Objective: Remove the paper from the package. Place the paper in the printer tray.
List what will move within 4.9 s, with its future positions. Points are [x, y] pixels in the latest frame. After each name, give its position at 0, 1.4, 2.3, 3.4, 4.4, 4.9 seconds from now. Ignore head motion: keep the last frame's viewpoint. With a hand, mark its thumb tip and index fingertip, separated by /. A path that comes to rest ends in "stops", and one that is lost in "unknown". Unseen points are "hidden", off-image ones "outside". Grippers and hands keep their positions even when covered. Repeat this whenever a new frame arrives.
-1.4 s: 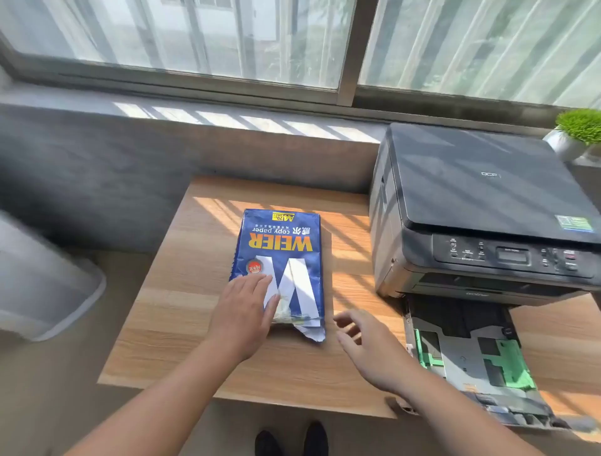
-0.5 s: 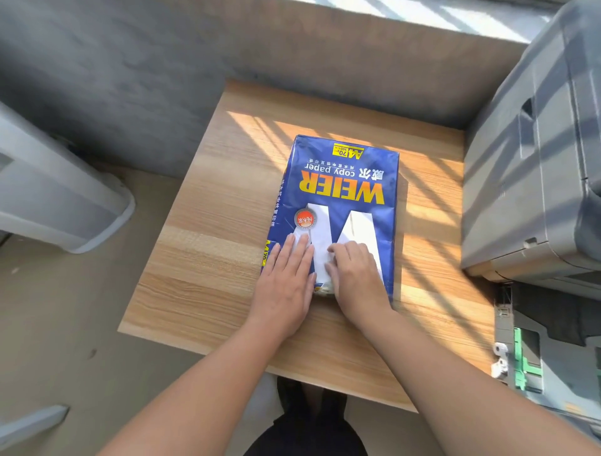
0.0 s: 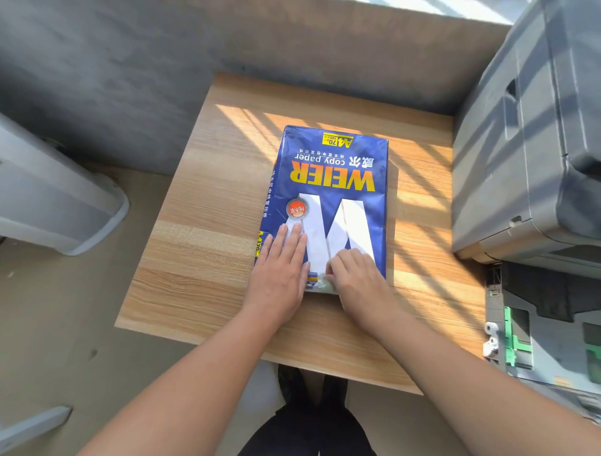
stack of white paper: hidden hidden hidden [321, 316] [317, 328] [331, 353]
left hand: [305, 262]/[299, 234] [306, 266]/[298, 236] [305, 269]/[297, 241] [262, 288]/[253, 272] [273, 291]/[259, 265] [279, 327]/[266, 291]
right hand: [336, 271]/[336, 273] [374, 284]/[375, 288] [369, 279]/[374, 280] [364, 299]/[364, 290] [360, 314]/[350, 309] [382, 348]/[392, 309]

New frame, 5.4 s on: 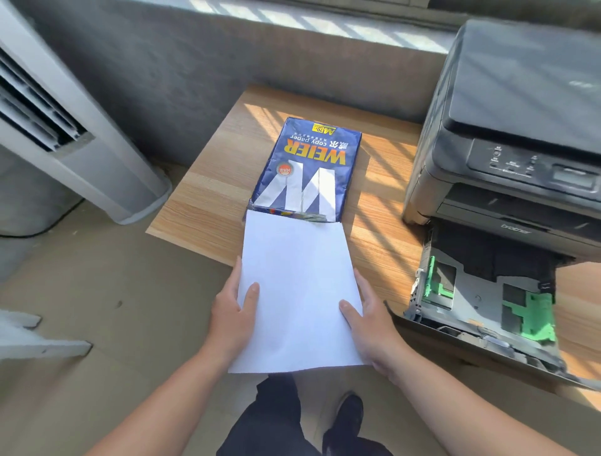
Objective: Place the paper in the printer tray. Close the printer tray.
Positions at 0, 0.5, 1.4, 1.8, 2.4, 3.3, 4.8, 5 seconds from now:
stack of white paper: [298, 290] [395, 301] [504, 320] [506, 315] [502, 299] [496, 277] stops
left hand: [254, 286]/[244, 255] [343, 289]/[327, 254] [451, 291]/[434, 259] [453, 292]/[436, 266] [450, 283]/[433, 260] [455, 290]/[447, 274] [436, 283]/[436, 265] [436, 281]/[436, 262]
right hand: [344, 300]/[351, 265] [445, 318]/[456, 278] [553, 353]/[571, 319] [558, 343]/[567, 310] [546, 327]/[552, 298] [529, 294]/[544, 272] [547, 319]/[541, 316] [549, 320]/[544, 322]

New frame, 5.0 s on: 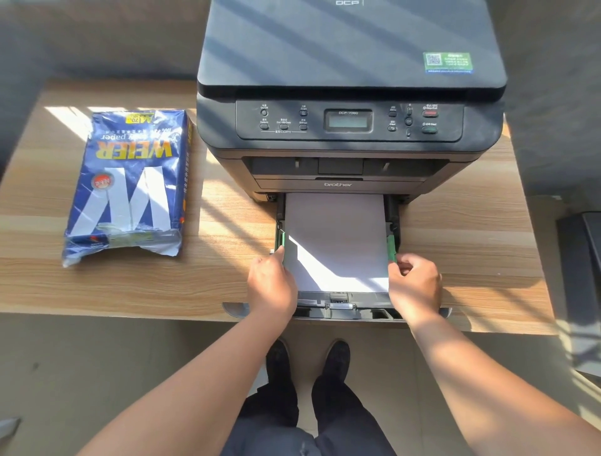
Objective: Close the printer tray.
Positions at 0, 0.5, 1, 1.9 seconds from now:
printer paper tray with green guides: [338, 261] [338, 262] [337, 260] [336, 200]
left hand: [278, 263]/[279, 241] [313, 334]/[304, 332] [317, 340]/[317, 324] [307, 232]/[308, 202]
right hand: [396, 264]/[395, 267] [371, 314]/[373, 319] [360, 332]/[353, 324] [343, 234]/[346, 200]

